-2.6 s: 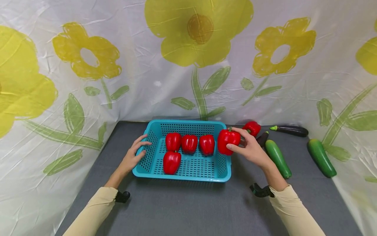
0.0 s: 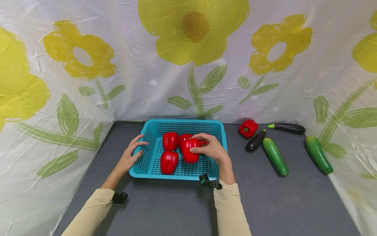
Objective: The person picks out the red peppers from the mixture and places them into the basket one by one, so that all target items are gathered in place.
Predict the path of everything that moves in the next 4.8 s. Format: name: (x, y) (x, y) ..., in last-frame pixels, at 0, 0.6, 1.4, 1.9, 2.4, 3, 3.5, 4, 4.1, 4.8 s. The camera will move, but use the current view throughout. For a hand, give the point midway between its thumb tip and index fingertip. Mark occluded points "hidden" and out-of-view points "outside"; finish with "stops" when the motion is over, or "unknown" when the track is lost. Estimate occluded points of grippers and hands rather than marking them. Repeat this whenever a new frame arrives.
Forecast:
red bell pepper: (191, 150) (187, 155) (188, 160) (187, 162) stops
right hand: (187, 143) (183, 147) (184, 152) (184, 153) (185, 150) (193, 142) (207, 135) (220, 134) (222, 135) (240, 138)

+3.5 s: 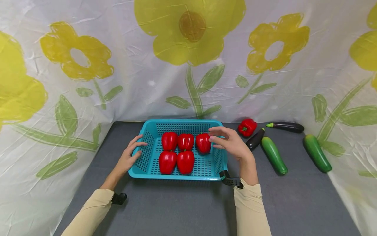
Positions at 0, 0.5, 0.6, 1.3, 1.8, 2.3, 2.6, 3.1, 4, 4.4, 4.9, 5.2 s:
right hand: (205, 135) (218, 134) (221, 134) (238, 137) (247, 130) (247, 125) (244, 124) (242, 124) (241, 124) (240, 124) (241, 123) (241, 121)

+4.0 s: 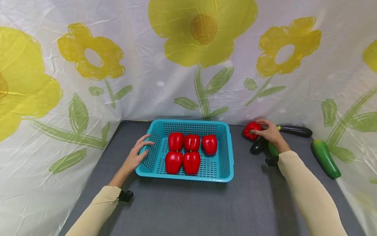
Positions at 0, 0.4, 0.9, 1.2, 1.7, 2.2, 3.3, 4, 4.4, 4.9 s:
red bell pepper: (252, 131) (252, 131) (253, 130) (253, 128) (251, 128) (249, 128) (243, 128) (240, 131) (240, 134) (235, 138)
right hand: (248, 126) (246, 127) (248, 125) (248, 123) (246, 125) (244, 126) (240, 129) (238, 131) (238, 131) (233, 136)

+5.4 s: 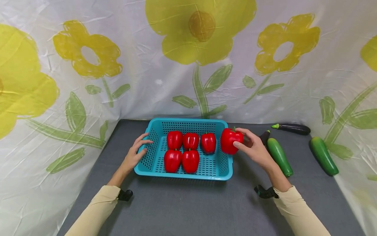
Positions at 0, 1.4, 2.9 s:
red bell pepper: (232, 141) (212, 144) (209, 156)
right hand: (229, 137) (210, 137) (206, 148)

